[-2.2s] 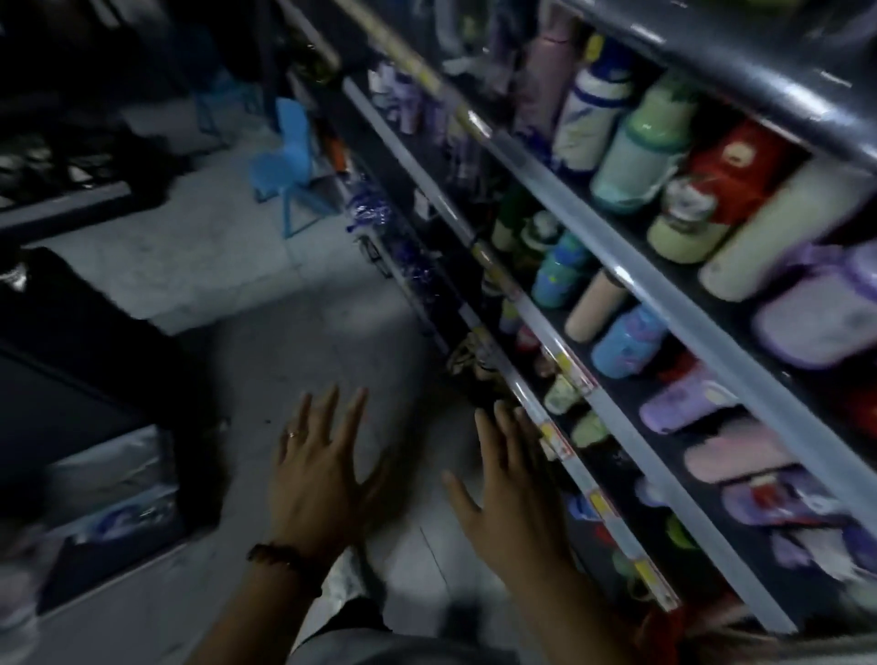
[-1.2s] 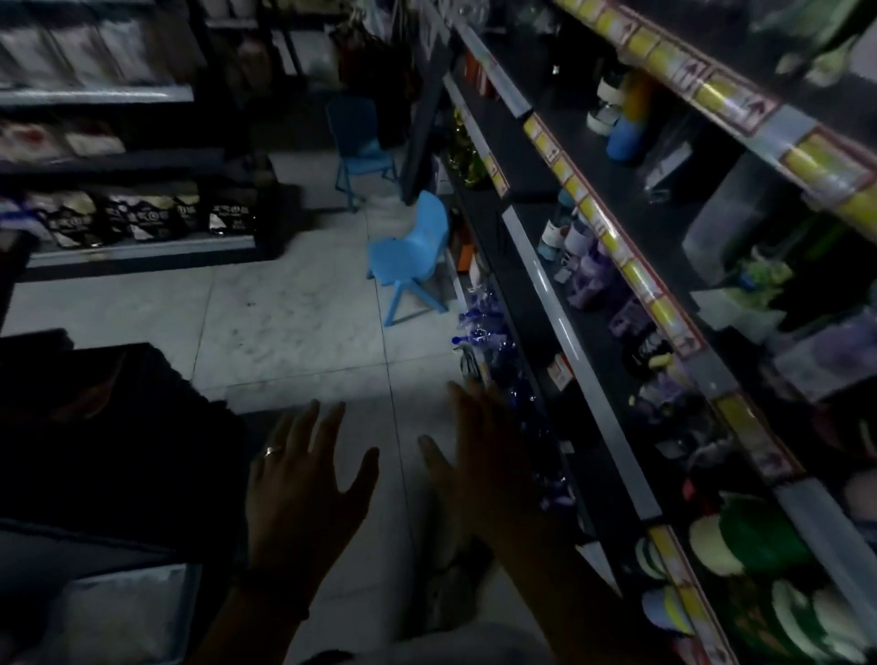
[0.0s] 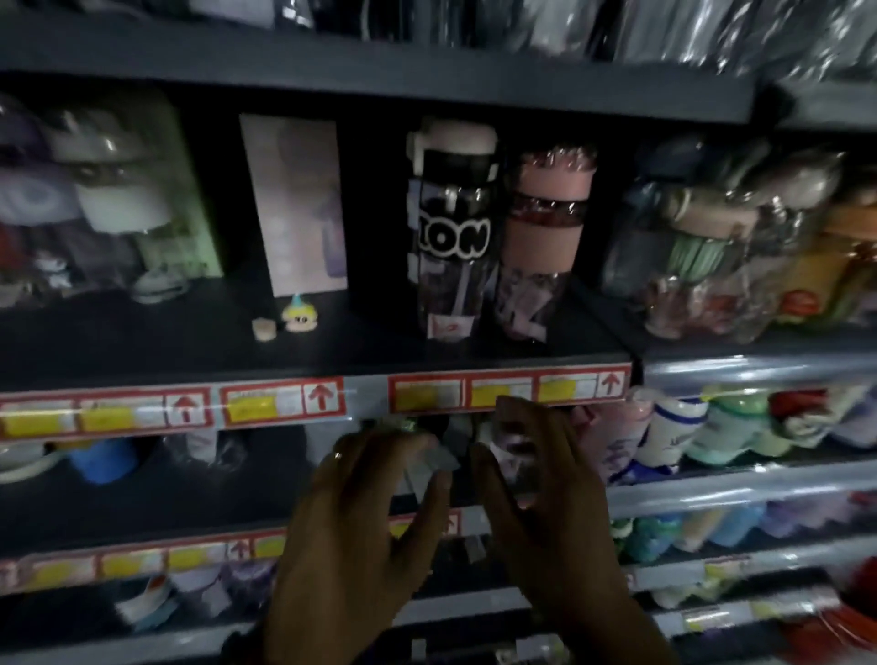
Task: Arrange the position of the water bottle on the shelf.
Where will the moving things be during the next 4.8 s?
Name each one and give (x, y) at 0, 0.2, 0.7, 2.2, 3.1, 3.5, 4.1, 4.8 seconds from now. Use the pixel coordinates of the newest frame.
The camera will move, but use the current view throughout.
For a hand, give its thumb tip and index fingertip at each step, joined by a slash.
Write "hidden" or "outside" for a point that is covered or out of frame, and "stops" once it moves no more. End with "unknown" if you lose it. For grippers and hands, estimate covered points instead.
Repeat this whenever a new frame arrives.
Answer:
clear bottle with black lettered band: (454, 230) (454, 230) (454, 235) (573, 290) (554, 308) (507, 284) (461, 239) (455, 242)
left hand: (445, 474)/(437, 438) (451, 331)/(442, 305) (426, 291)/(419, 260) (464, 278)/(438, 256) (461, 270)/(426, 254) (463, 362)/(451, 308) (476, 298)/(431, 242) (462, 326)/(433, 235)
right hand: (474, 452)/(489, 408) (478, 332)/(499, 284) (442, 294)/(471, 263) (540, 324)/(577, 265) (520, 349)/(557, 289) (480, 322)/(515, 269) (446, 265)/(475, 226) (451, 269)/(468, 239)

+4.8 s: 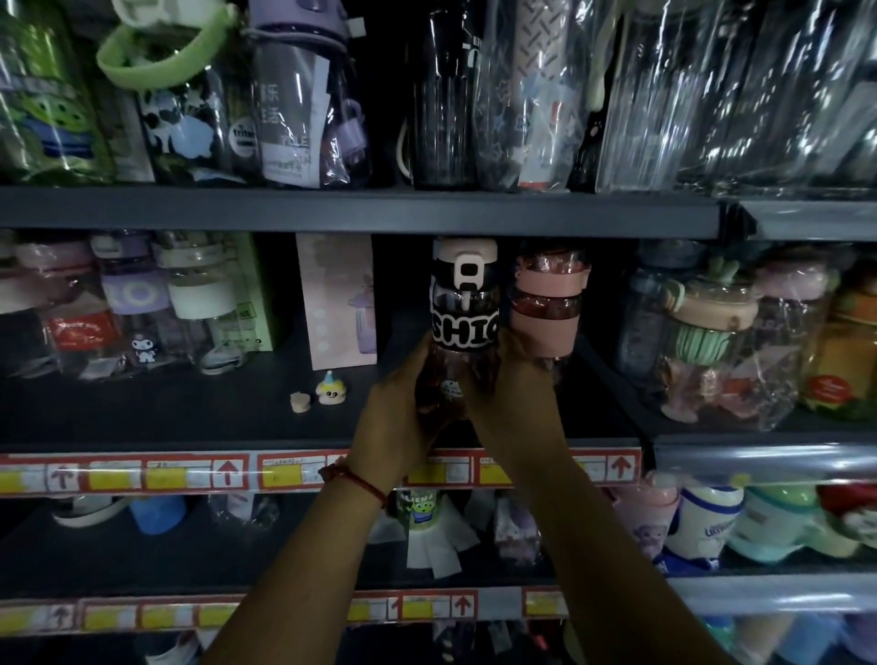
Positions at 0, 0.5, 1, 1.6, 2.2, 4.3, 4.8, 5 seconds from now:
pink bottle with pink sleeve: (547, 329) (546, 332) (605, 324) (693, 366) (695, 359) (689, 365) (693, 377) (688, 377)
left hand: (471, 406)/(446, 325) (464, 402)/(436, 323) (462, 390)/(431, 349) (584, 351)/(546, 332) (540, 342)/(497, 317) (538, 347)/(504, 337) (552, 344)/(518, 340) (554, 349)/(514, 346)
right hand: (459, 355)/(476, 328) (505, 358)/(578, 322) (567, 352)/(603, 331) (645, 388)/(663, 366) (650, 379)/(659, 360) (640, 386)/(656, 365) (640, 399)/(662, 373) (638, 399)/(658, 370)

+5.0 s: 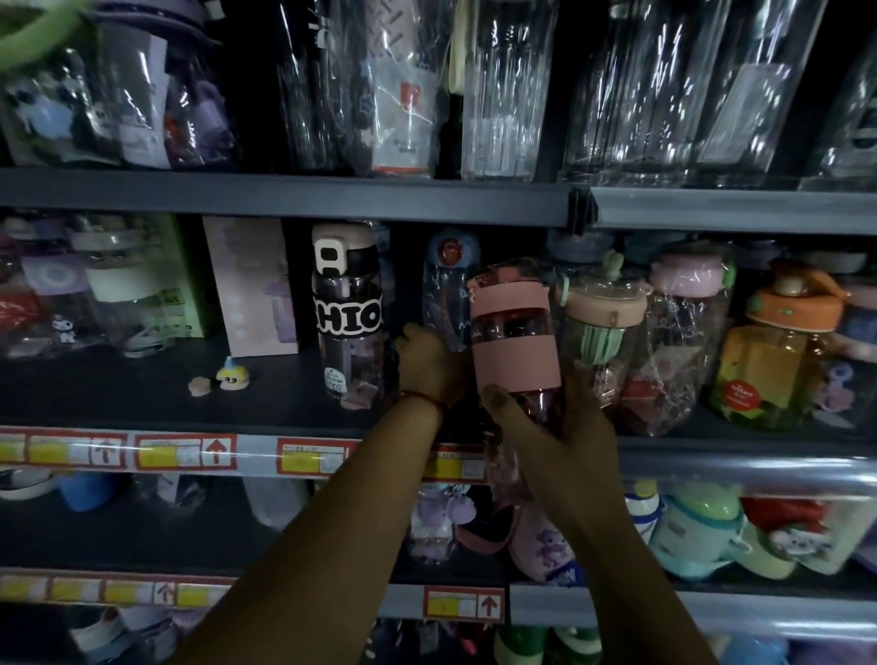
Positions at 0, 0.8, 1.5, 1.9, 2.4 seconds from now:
pink bottle with pink sleeve: (517, 369) (446, 334) (456, 330) (448, 329) (447, 330)
left hand: (460, 343)/(426, 340) (480, 399)/(440, 322) (458, 386)/(434, 331) (435, 387)/(422, 324) (439, 403)/(420, 341)
right hand: (490, 393)/(520, 364) (492, 374)/(485, 340) (453, 366)/(467, 330) (442, 366)/(468, 328) (434, 362)/(466, 330)

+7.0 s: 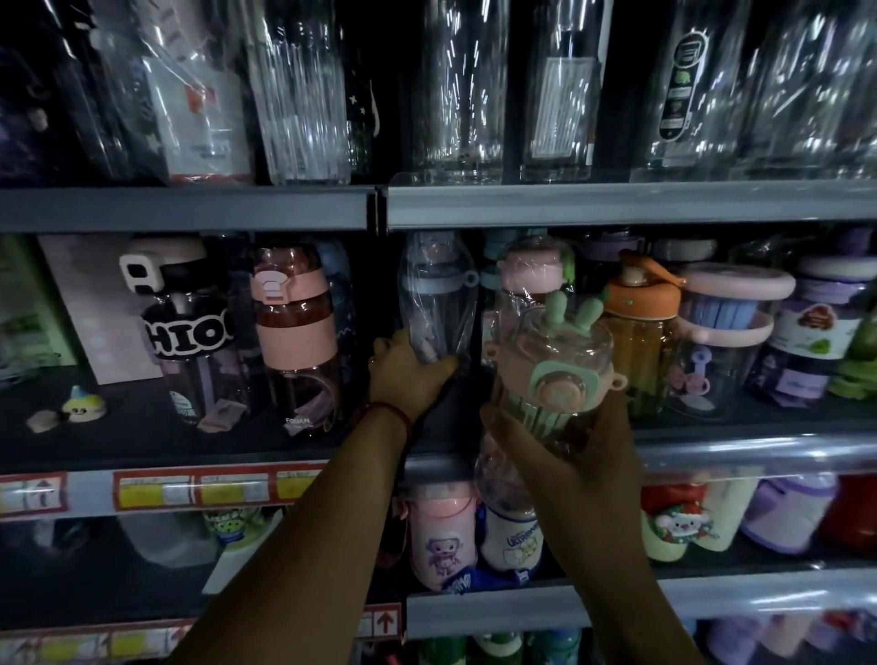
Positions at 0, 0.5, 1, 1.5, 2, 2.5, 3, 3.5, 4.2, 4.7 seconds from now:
pink and green bunny-ear bottle: (545, 404) (556, 406) (540, 394) (459, 343) (431, 342) stops
blue bottle with side loops in plastic wrap: (437, 304) (434, 304) (437, 265) stops
pink HONEY BABY bottle with green button: (530, 295) (530, 295) (530, 295) (530, 295) (530, 295) (530, 295) (530, 295) (529, 331) (597, 349) (770, 390)
clear bottle with teal lid: (496, 267) (496, 267) (496, 267) (496, 267) (496, 267) (496, 267) (496, 267) (496, 267) (496, 267) (547, 296)
left hand: (463, 355)/(424, 334) (451, 359)/(417, 340) (439, 357)/(432, 349) (467, 421)/(426, 354) (430, 403)/(425, 345) (436, 403)/(411, 347) (445, 402)/(424, 349) (397, 444)/(399, 449) (425, 455)/(425, 429) (570, 379)/(543, 345)
right hand: (491, 417)/(546, 365) (499, 416)/(557, 376) (489, 412)/(534, 359) (414, 350)/(461, 307) (422, 365)/(444, 327) (424, 366)/(448, 334) (431, 367)/(446, 349) (487, 354)/(563, 311) (560, 387)/(603, 339) (673, 425)/(714, 377)

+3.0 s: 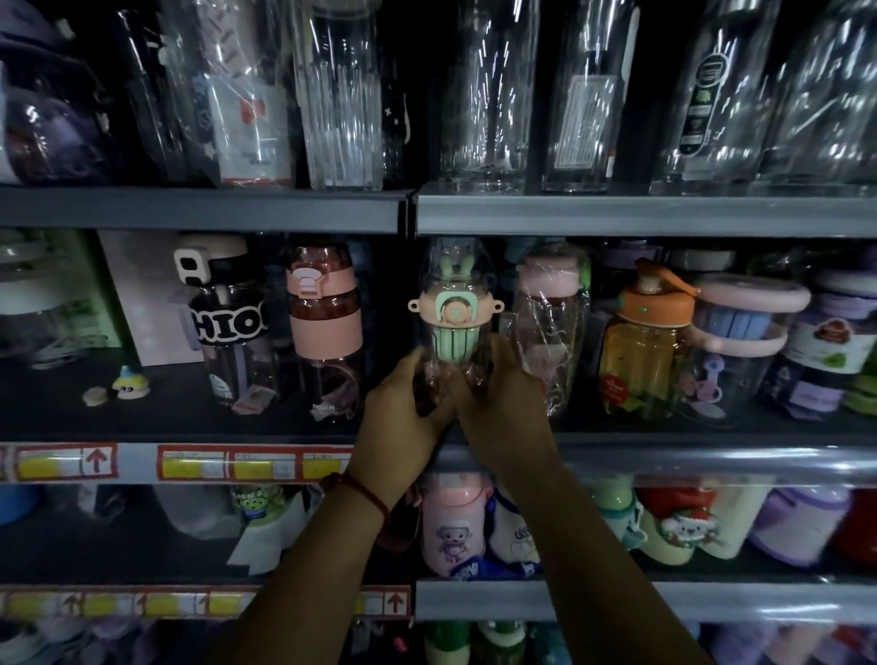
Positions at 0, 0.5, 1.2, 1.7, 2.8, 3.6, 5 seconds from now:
pink HONEY BABY bottle with green button: (548, 332) (545, 333) (608, 354) (748, 400) (682, 357) (680, 371) (593, 335)
clear bottle with teal lid: (517, 275) (517, 275) (517, 275) (564, 300) (536, 297) (543, 300) (559, 250)
left hand: (462, 397)/(444, 347) (415, 434)/(416, 439) (441, 446)/(441, 421) (582, 381)/(558, 347) (531, 337)/(495, 303) (546, 348)/(506, 316) (602, 389)/(580, 344)
right hand: (450, 363)/(464, 347) (503, 354)/(578, 316) (571, 387)/(615, 343) (679, 428)/(722, 385) (629, 404)/(674, 327) (628, 403)/(678, 336) (605, 364)/(609, 326)

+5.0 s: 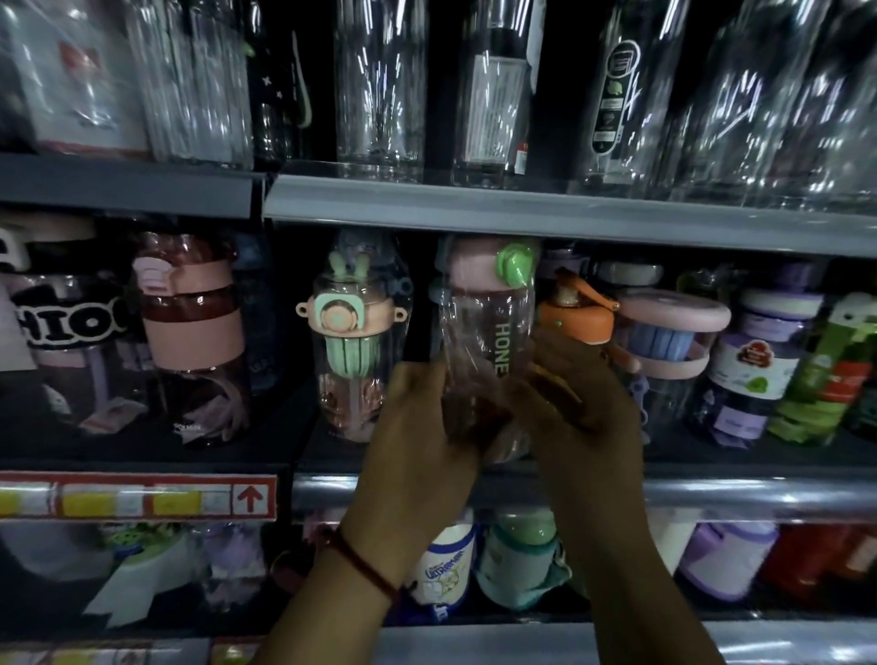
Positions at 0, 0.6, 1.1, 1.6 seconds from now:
pink HONEY BABY bottle with green button: (488, 350) (473, 356) (467, 352) (463, 354)
left hand: (503, 412)/(483, 360) (469, 429)/(460, 355) (453, 425)/(453, 348) (453, 432)/(440, 382)
right hand: (504, 384)/(507, 340) (477, 387)/(488, 351) (477, 382)/(485, 346) (505, 385)/(508, 375)

